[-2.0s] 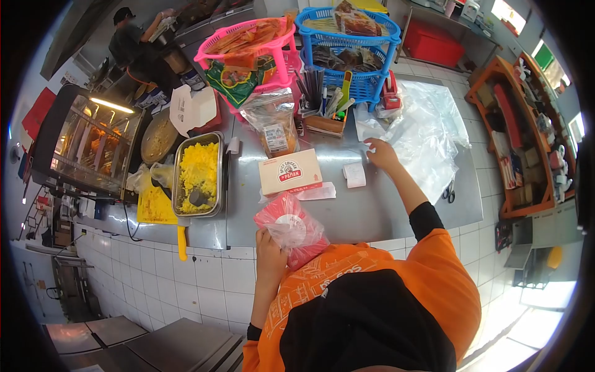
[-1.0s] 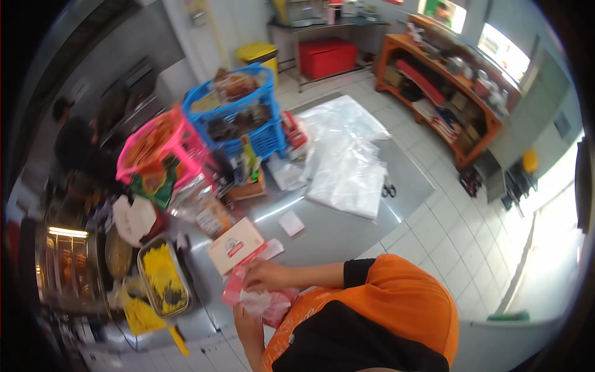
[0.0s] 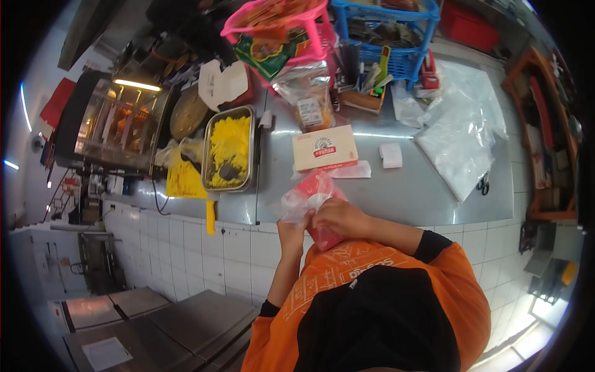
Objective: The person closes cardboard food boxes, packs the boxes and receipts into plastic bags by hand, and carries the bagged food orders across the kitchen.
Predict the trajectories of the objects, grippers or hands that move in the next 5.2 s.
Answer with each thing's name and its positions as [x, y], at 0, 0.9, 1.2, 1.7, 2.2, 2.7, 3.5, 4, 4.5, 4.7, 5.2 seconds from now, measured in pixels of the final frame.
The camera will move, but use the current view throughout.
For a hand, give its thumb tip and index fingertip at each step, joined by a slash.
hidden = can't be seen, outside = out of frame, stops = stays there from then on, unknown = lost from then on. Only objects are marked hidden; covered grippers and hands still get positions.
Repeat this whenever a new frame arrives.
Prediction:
red food box in clear plastic bag: [319, 207] [316, 210] [319, 209] [322, 208] [323, 206] [327, 205] [335, 185] stops
curled white paper receipt: [390, 155] [390, 155] [390, 155] [390, 155] [390, 155] [390, 155] [394, 164] [398, 175] [410, 111] [433, 108] [427, 116]
left hand: [311, 213]/[305, 206] [316, 219]/[312, 212] [317, 226]/[314, 218] [322, 217]/[313, 211] [311, 210]/[302, 198] [302, 209]/[294, 203] [411, 149]/[410, 140] [412, 167]/[413, 163] [424, 111]/[424, 113] [444, 111]/[443, 114] [437, 86]/[436, 96]
right hand: [322, 228]/[316, 223] [323, 213]/[322, 199] [327, 216]/[323, 211] [334, 196]/[330, 193] [336, 208]/[335, 205] [337, 211]/[340, 210] [409, 174]/[418, 155] [447, 162]/[436, 156] [441, 82]/[442, 87] [453, 125]/[451, 129] [451, 127]/[449, 132]

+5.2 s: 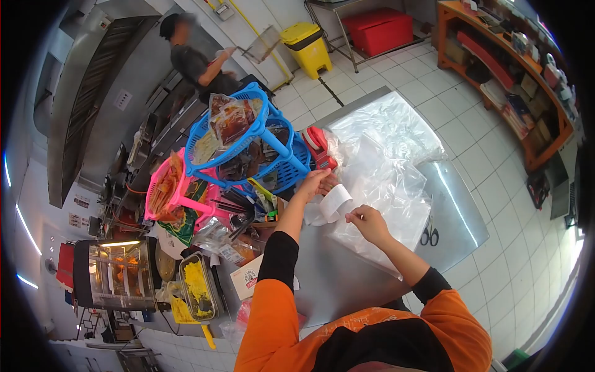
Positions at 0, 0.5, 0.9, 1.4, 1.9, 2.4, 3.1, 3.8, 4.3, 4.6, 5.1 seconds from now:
red food box in clear plastic bag: [246, 314] [246, 314] [246, 314] [273, 318] [324, 265] stops
curled white paper receipt: [335, 203] [288, 240] [271, 336] [286, 329] [327, 289] stops
clear plastic carrier bag: hidden hidden [332, 251] [332, 251] [369, 239] [335, 231] [252, 352] [259, 340] [260, 341] [241, 364] [250, 356]
left hand: [328, 169]/[334, 177] [259, 215]/[268, 214] [252, 349]/[260, 347] [276, 334]/[270, 324] [294, 289]/[282, 271] [284, 319]/[279, 303] [288, 349]/[297, 339] [252, 342]/[246, 344] [255, 337]/[262, 343] outside/[245, 370] [244, 331]/[241, 333]
right hand: [349, 216]/[351, 220] [327, 244]/[328, 245] [282, 324]/[285, 319] [297, 317]/[289, 306] [383, 218]/[382, 206] [361, 222]/[356, 213] [294, 336]/[289, 334] [295, 340]/[296, 337] [303, 328]/[309, 325] [312, 318]/[318, 311] [287, 350]/[273, 343]

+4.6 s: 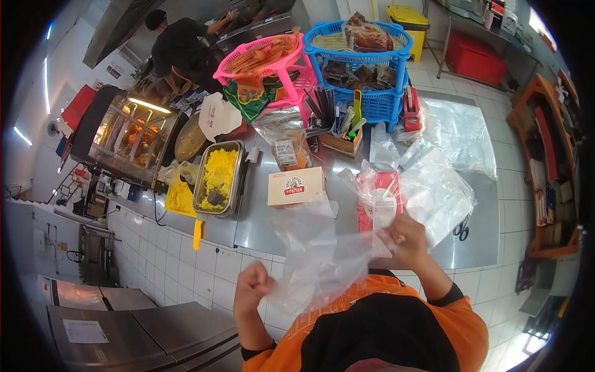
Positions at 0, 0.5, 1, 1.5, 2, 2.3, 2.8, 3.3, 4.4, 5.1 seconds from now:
cream and red cardboard food box: [296, 187] [296, 187] [296, 187] [296, 187] [296, 187] [296, 187] [296, 187] [296, 187] [228, 215] [223, 237]
clear plastic carrier bag: [318, 260] [312, 258] [319, 253] [331, 251] [292, 253] [291, 256] [299, 258] [281, 255] [192, 243] [153, 225]
small clear plastic sheet: [383, 149] [383, 149] [383, 149] [383, 149] [383, 149] [384, 141] [390, 143] [487, 116] hidden hidden
left hand: [274, 288]/[263, 282] [274, 236]/[270, 235] [295, 243]/[299, 234] [294, 260]/[297, 254] [266, 273]/[258, 279] [260, 275]/[255, 279] [261, 259]/[258, 260] [239, 241]/[247, 244] [191, 227]/[195, 213] [165, 246]/[167, 225]
right hand: [379, 239]/[391, 234] [342, 266]/[331, 253] [330, 243]/[322, 223] [360, 243]/[349, 229] [382, 160]/[381, 157] [389, 154]/[388, 152] [395, 150]/[404, 146] [477, 137]/[475, 111] [222, 250]/[213, 199] [237, 298]/[237, 270]

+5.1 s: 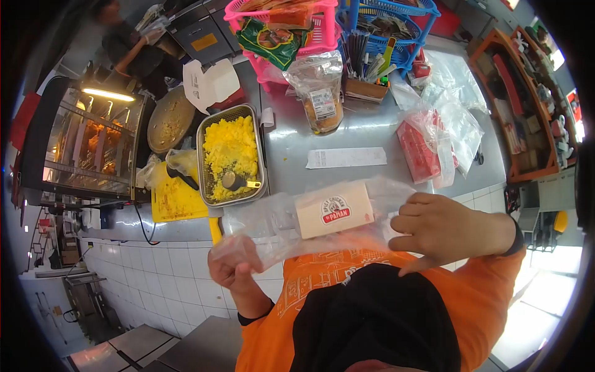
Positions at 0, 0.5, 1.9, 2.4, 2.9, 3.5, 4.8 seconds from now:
cream and red cardboard food box: [335, 210] [330, 212] [341, 190] [347, 178] [322, 206] [319, 204] [326, 202]
clear plastic carrier bag: [311, 221] [330, 214] [342, 199] [329, 147] [304, 194] [328, 199] [329, 212]
left hand: [247, 267]/[230, 230] [334, 225]/[325, 203] [341, 204]/[339, 186] [322, 157]/[328, 154] [306, 203]/[303, 188] [315, 204]/[311, 199] [323, 217]/[320, 204]
right hand: [410, 270]/[391, 238] [349, 210]/[339, 187] [366, 237]/[361, 230] [345, 206]/[349, 213] [337, 142]/[333, 139] [373, 121]/[373, 122] [327, 200]/[324, 197]

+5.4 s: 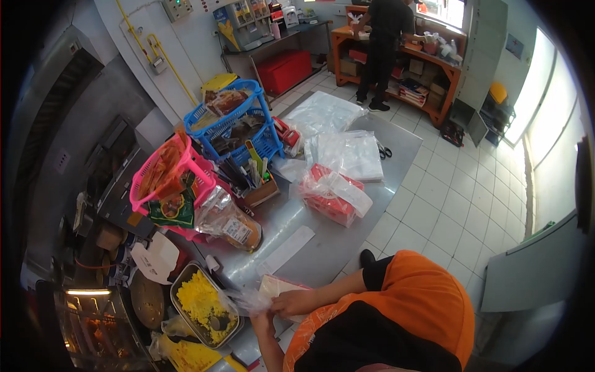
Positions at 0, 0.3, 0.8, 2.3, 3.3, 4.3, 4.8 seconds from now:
long white paper receipt: [285, 250] [285, 250] [285, 250] [285, 250] [285, 250] [281, 257] [264, 140]
clear plastic carrier bag: [267, 299] [267, 301] [265, 308] [289, 307] [279, 303] [247, 296] [247, 296]
left hand: [269, 305]/[266, 297] [270, 306]/[267, 298] [274, 309]/[265, 300] [285, 310]/[279, 306] [280, 307]/[266, 300] [280, 269]/[278, 261] [268, 123]/[277, 126]
right hand: [287, 317]/[281, 316] [283, 303]/[279, 304] [280, 303]/[282, 296] [290, 298]/[284, 297] [302, 304]/[295, 302] [289, 280]/[285, 274] [320, 119]/[317, 123]

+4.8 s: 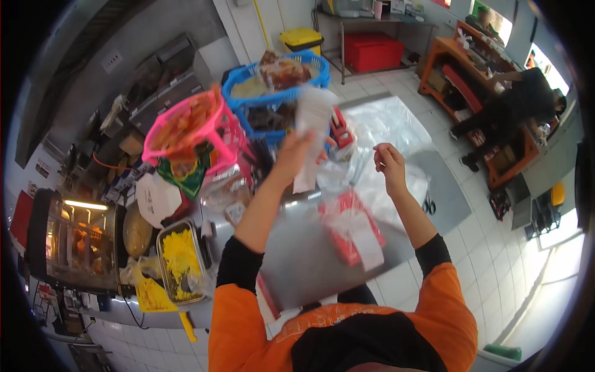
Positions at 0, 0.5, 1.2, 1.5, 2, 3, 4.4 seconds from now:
cream and red cardboard food box: [266, 298] [266, 298] [266, 298] [266, 298] [266, 298] [267, 306] [527, 147]
long white paper receipt: [311, 135] [335, 170] [342, 171] [343, 172] [254, 315] [255, 303] hidden
clear plastic carrier bag: [204, 282] [204, 282] [204, 282] [204, 282] [204, 282] [258, 296] [529, 143]
left hand: [315, 132]/[326, 138] [353, 162]/[351, 169] [350, 142]/[352, 149] [348, 149]/[346, 155] [217, 302]/[223, 296] [256, 279]/[248, 270] [527, 144]/[526, 146]
right hand: [382, 148]/[376, 151] [340, 132]/[341, 135] [369, 177]/[366, 184] [367, 178]/[364, 182] [290, 290]/[292, 290] [371, 264]/[369, 259] [499, 253]/[495, 255]

